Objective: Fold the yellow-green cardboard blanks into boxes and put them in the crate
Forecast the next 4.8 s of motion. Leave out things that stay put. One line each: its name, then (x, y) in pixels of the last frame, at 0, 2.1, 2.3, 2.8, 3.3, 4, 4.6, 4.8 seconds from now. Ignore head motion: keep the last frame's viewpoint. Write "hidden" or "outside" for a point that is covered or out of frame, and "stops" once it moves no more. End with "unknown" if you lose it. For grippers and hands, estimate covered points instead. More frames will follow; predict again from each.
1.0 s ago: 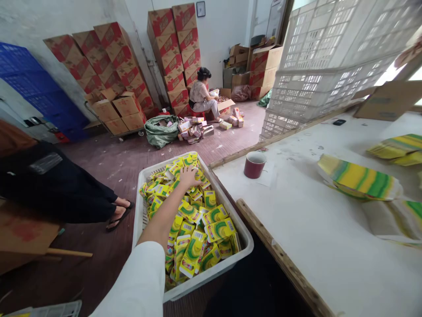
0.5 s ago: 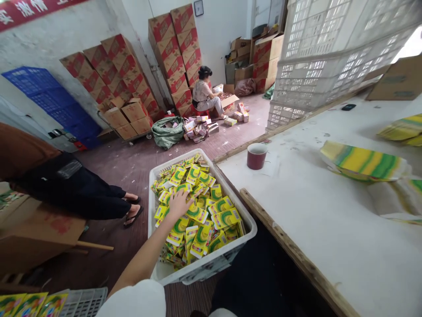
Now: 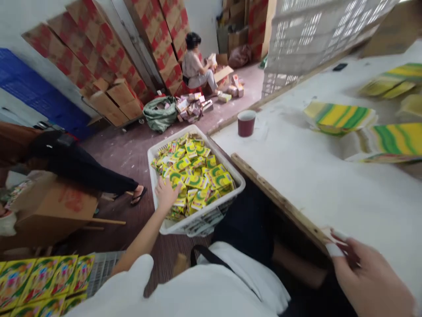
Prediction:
white plastic crate of folded yellow-green boxes: (193, 179) (193, 179) (193, 179) (173, 151) (177, 150) stops

